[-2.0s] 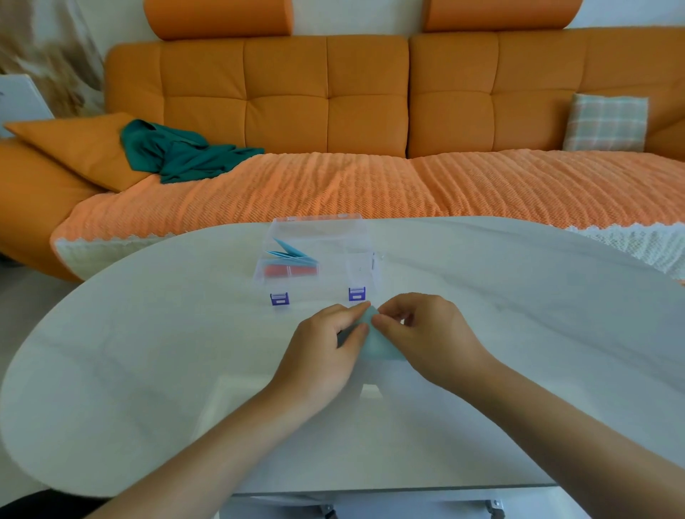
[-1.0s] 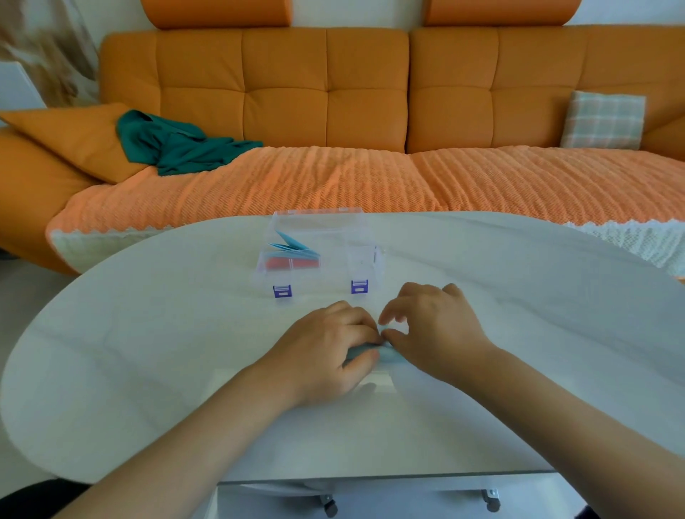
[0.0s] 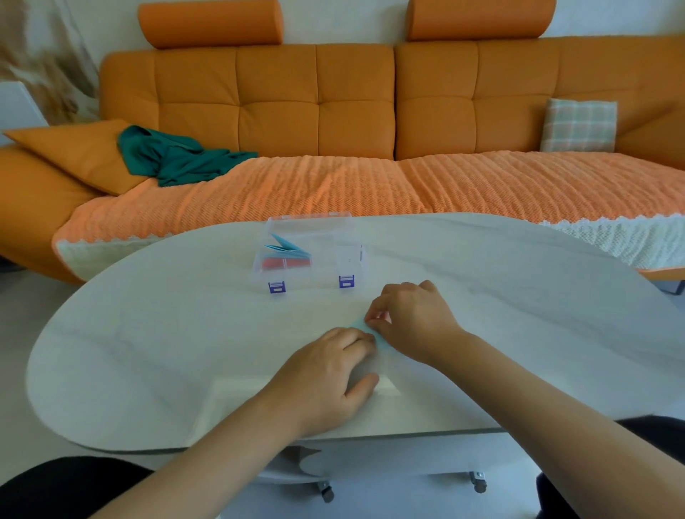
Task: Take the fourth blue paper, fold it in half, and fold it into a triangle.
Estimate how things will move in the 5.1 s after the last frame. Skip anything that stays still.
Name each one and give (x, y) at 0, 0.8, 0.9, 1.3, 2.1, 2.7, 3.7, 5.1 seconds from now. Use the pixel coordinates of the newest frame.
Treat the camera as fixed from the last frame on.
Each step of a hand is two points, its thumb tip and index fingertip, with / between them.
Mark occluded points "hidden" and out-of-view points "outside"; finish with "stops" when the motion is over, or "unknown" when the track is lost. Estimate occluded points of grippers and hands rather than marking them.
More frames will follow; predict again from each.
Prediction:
light blue folding paper: (370, 334) (365, 335) (362, 336) (357, 336) (362, 318) (369, 319) (365, 325) (362, 298)
left hand: (378, 371)/(380, 339) (362, 363)/(359, 358) (350, 363)/(344, 363) (319, 366)/(313, 379) (358, 352)/(363, 318) (357, 331)/(363, 316) (356, 321)/(355, 328) (291, 297)/(291, 301)
right hand: (373, 314)/(368, 320) (389, 351)/(393, 363) (389, 351)/(394, 362) (389, 348)/(393, 358) (388, 329)/(388, 341) (389, 333)/(388, 313) (363, 320)/(361, 323) (395, 284)/(392, 289)

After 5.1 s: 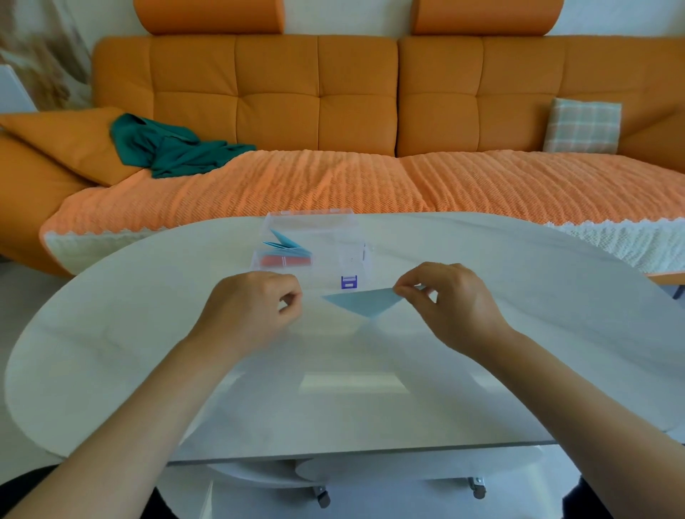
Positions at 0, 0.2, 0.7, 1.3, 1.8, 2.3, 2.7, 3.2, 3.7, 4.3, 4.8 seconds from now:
light blue folding paper: (367, 301) (361, 338) (355, 322) (352, 301) (358, 315) (362, 324) (366, 333) (363, 346) (375, 350) (374, 343) (373, 351)
left hand: (291, 299)/(292, 303) (313, 288)/(320, 296) (339, 311)/(343, 320) (341, 306)/(344, 292) (349, 311)/(358, 308) (347, 315)/(349, 304) (343, 316)/(348, 314) (346, 331)/(349, 332) (346, 347)/(372, 351) (353, 361)/(379, 351) (375, 365)/(388, 340)
right hand: (402, 287)/(398, 292) (386, 306)/(379, 309) (384, 308)/(365, 271) (361, 320)/(359, 316) (364, 313)/(376, 316) (369, 313)/(370, 323) (368, 319)/(374, 327) (361, 330)/(369, 326) (368, 334)/(369, 332) (387, 331)/(379, 322) (379, 336)/(374, 320)

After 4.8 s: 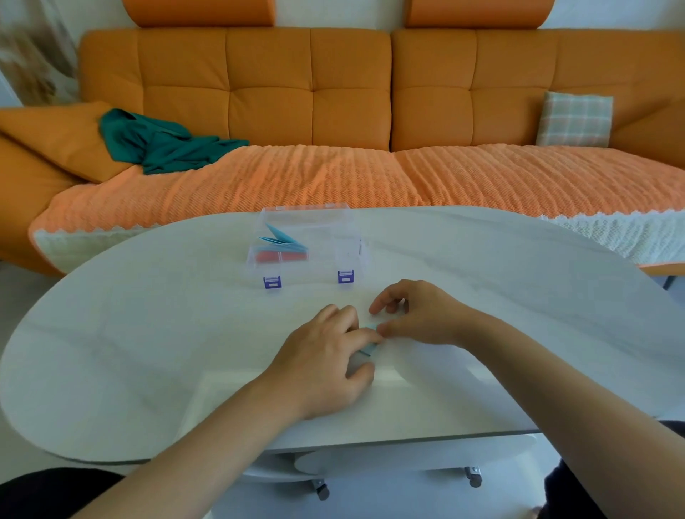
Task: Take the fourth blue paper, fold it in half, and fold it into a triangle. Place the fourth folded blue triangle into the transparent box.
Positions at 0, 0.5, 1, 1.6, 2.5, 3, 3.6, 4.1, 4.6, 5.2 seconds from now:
light blue folding paper: (370, 345) (368, 340) (367, 341) (352, 337) (337, 329) (335, 344) (336, 308) (349, 336) (357, 298) (328, 221)
left hand: (373, 358)/(385, 333) (359, 374)/(375, 359) (374, 349)/(366, 341) (342, 311)/(348, 320) (322, 315)/(315, 324) (341, 316)/(343, 324) (323, 286)/(333, 290) (338, 313)/(341, 327) (327, 283)/(330, 278) (260, 239)/(267, 236)
right hand: (376, 329)/(371, 314) (374, 330)/(369, 316) (381, 325)/(368, 322) (370, 318)/(369, 325) (387, 302)/(385, 307) (349, 312)/(348, 319) (365, 294)/(362, 305) (352, 308)/(352, 317) (369, 277)/(364, 287) (339, 215)/(336, 218)

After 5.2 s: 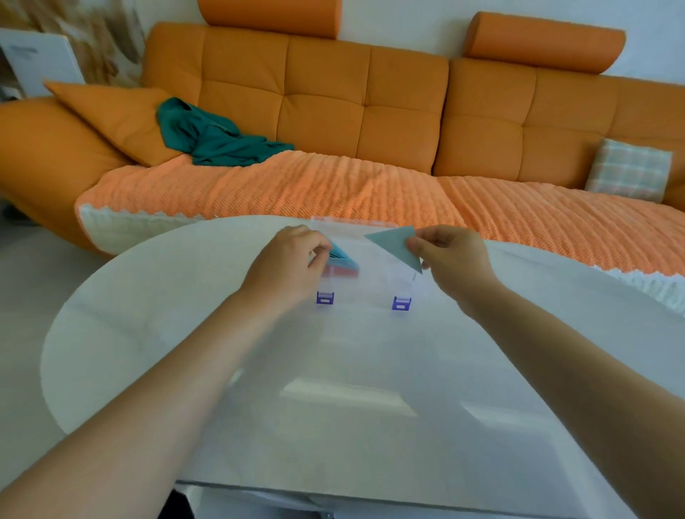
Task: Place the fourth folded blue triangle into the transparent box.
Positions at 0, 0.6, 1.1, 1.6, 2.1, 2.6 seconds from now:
light blue folding paper: (398, 244) (338, 253) (341, 266) (336, 246) (330, 258) (332, 258)
left hand: (323, 252)/(329, 248) (326, 256)/(327, 240) (324, 259)/(325, 257) (324, 262)/(321, 243) (325, 263)/(317, 241) (326, 259)/(312, 232)
right hand: (411, 240)/(408, 242) (346, 245)/(349, 246) (335, 258)/(346, 260) (341, 253)/(348, 248) (336, 253)/(346, 253) (335, 256)/(357, 249)

